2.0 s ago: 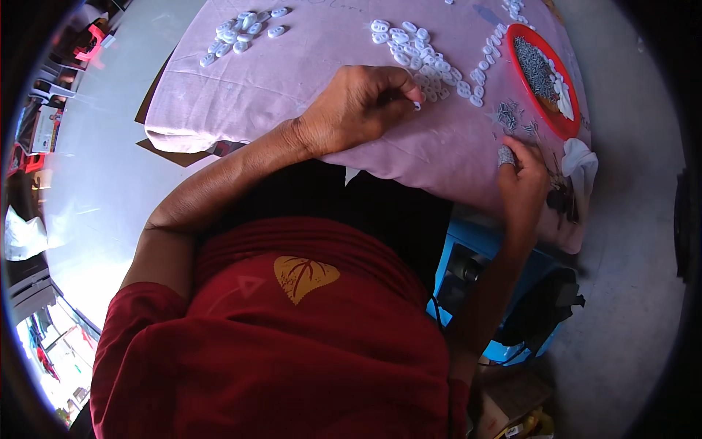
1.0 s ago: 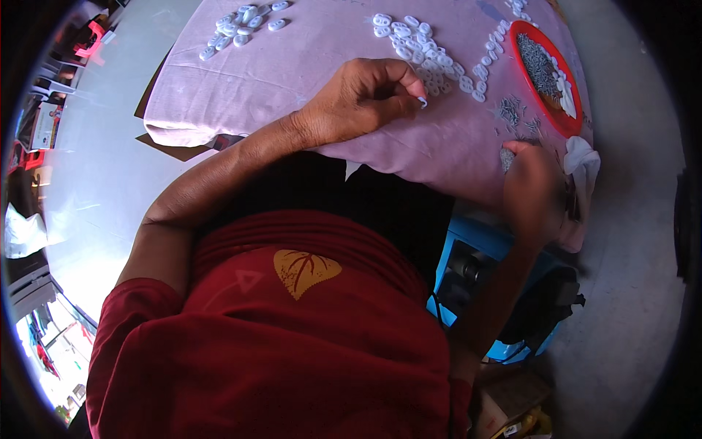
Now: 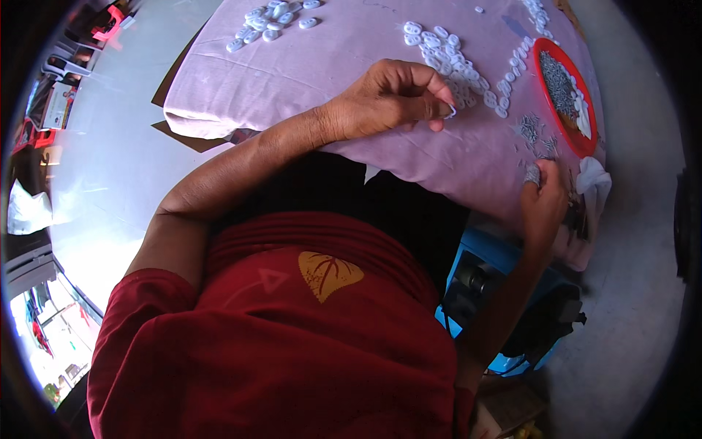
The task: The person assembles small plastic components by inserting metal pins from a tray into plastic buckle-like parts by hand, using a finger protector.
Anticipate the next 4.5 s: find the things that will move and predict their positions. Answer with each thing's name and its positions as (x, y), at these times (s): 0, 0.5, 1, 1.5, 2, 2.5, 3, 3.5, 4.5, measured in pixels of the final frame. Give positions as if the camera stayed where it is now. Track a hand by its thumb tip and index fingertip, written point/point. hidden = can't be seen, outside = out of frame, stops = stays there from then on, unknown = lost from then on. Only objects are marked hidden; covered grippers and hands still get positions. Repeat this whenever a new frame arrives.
small white plastic insert: (451, 112) (450, 118) (461, 138) (463, 142) (461, 144) (460, 142) (465, 144) (462, 150) (453, 135)
left hand: (436, 108)/(451, 108) (438, 123)/(457, 112) (452, 142)/(465, 137) (452, 147)/(468, 141) (451, 149)/(467, 141) (451, 150)/(465, 142) (453, 149)/(468, 141) (451, 156)/(467, 149) (443, 137)/(455, 132)
right hand: (537, 177)/(539, 164) (490, 166)/(489, 152) (475, 162)/(478, 149) (475, 166)/(477, 153) (472, 166)/(475, 156) (468, 162)/(473, 153) (477, 168)/(483, 157) (472, 171)/(474, 161) (467, 156)/(469, 144)

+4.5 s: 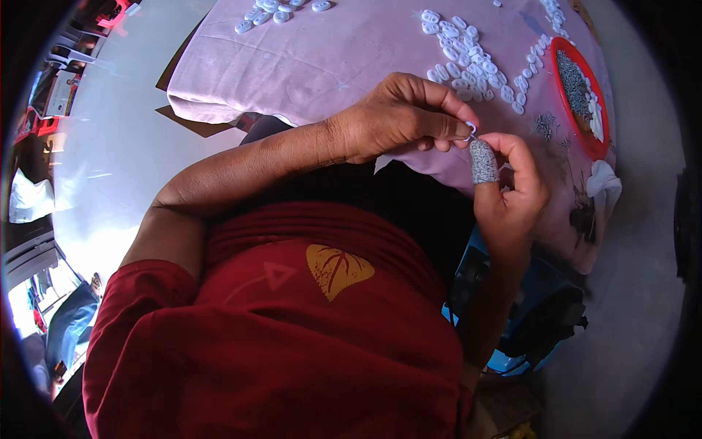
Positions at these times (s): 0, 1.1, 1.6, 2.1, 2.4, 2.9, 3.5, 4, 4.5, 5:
small white plastic insert: (472, 128) (470, 127) (471, 124) (472, 123) (469, 122) (465, 153) (463, 121) stops
small metal pin: (473, 137) (473, 133) hidden hidden hidden (468, 162) (472, 127) stops
white oval plastic buckle: hidden hidden hidden hidden hidden hidden (497, 122) (496, 134) (485, 113) (481, 130)
left hand: (461, 130)/(474, 126) (464, 129)/(472, 125) (463, 128)/(473, 123) (461, 125)/(472, 122) (459, 126)/(470, 123) (458, 160)/(467, 157) (455, 120)/(469, 118) (454, 116)/(470, 116) stops
right hand: (485, 151)/(488, 139) (482, 142)/(484, 134) (480, 141)/(479, 131) (483, 140)/(482, 129) (479, 140)/(477, 130) (486, 113)/(472, 79) (503, 141)/(500, 114) (499, 143)/(498, 122) (494, 129)/(494, 108) (492, 150)/(486, 127)

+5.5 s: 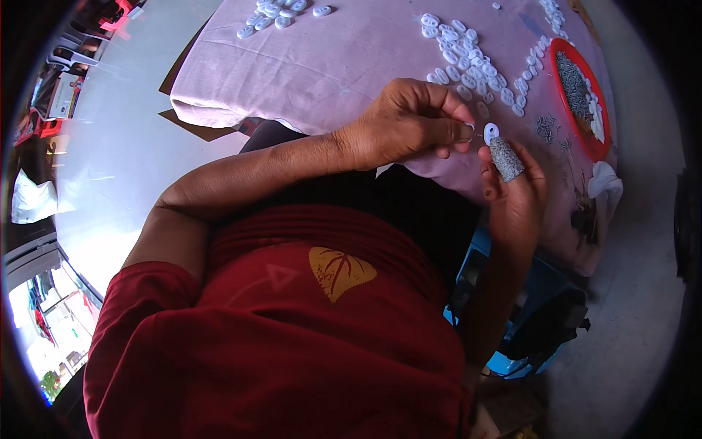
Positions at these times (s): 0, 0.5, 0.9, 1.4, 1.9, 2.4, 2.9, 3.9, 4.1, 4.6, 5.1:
white oval plastic buckle: (491, 133) (482, 134) (481, 134) (477, 131) (478, 130) (479, 138) (477, 139) (470, 144) (468, 142) (469, 124) (295, 1)
left hand: (461, 130)/(470, 127) (462, 131)/(473, 127) (461, 128)/(471, 126) (462, 131)/(470, 128) (468, 122)/(471, 126) (474, 129)/(477, 133) (473, 129)/(477, 132) (468, 130)/(469, 138) (466, 130)/(468, 136) (457, 109)/(464, 118) (310, 1)/outside
right hand: (503, 151)/(495, 135) (490, 150)/(483, 135) (488, 151)/(483, 136) (483, 152)/(477, 136) (480, 150)/(478, 127) (469, 152)/(484, 121) (470, 154)/(483, 124) (479, 157)/(477, 131) (478, 155)/(475, 131) (476, 150)/(492, 119) (492, 132)/(488, 105)

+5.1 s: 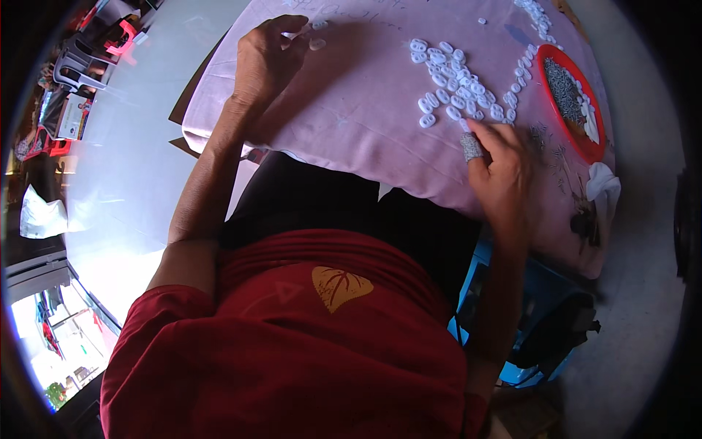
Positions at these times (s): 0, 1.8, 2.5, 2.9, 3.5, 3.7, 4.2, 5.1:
left hand: (305, 35)/(306, 24) (513, 72)/(522, 60) (488, 120)/(496, 117) (478, 21)/(477, 14) (529, 107)/(536, 109) (523, 110)/(528, 108) (487, 89)/(492, 80) (506, 120)/(509, 119)
right hand: (483, 148)/(478, 122) (503, 177)/(505, 149) (506, 178)/(510, 150) (509, 174)/(512, 151) (511, 173)/(514, 152) (511, 176)/(514, 153) stops

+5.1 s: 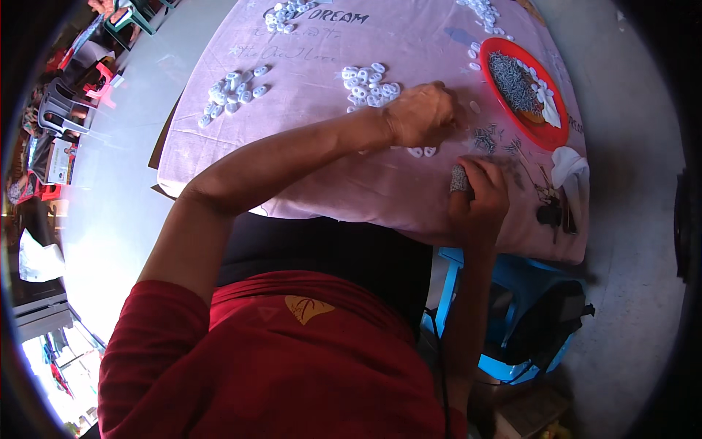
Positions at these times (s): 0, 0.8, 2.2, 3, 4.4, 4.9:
left hand: (451, 128)/(454, 127) (441, 109)/(443, 106) (397, 142)/(400, 133) (469, 153)/(472, 149) (418, 129)/(426, 118) (423, 121)/(424, 114)
right hand: (466, 186)/(465, 160) (467, 182)/(466, 161) (463, 162)/(464, 152) (486, 165)/(489, 154) (468, 165)/(469, 156) (465, 166)/(466, 155)

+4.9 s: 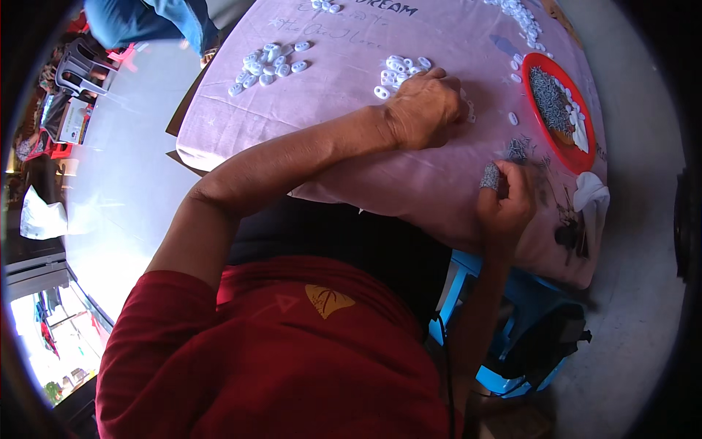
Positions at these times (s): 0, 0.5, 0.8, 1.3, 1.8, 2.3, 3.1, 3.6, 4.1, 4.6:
small white plastic insert: hidden (458, 127) (448, 147) (445, 160) (442, 163) (439, 166) (424, 157) (427, 161) (425, 161) (418, 167)
left hand: (462, 124)/(463, 117) (452, 125)/(462, 123) (438, 146)/(452, 141) (437, 160)/(447, 152) (434, 167)/(440, 167) (429, 162)/(441, 159) (415, 162)/(431, 153) (418, 167)/(433, 158) (415, 168)/(430, 158) (412, 172)/(423, 165)
right hand: (497, 176)/(500, 165) (498, 177)/(498, 166) (476, 176)/(477, 163) (449, 182)/(453, 166) (445, 184)/(450, 175) (445, 180)/(450, 174) (445, 181)/(444, 166) (443, 184)/(444, 170) (441, 185)/(443, 172) (431, 182)/(432, 172)

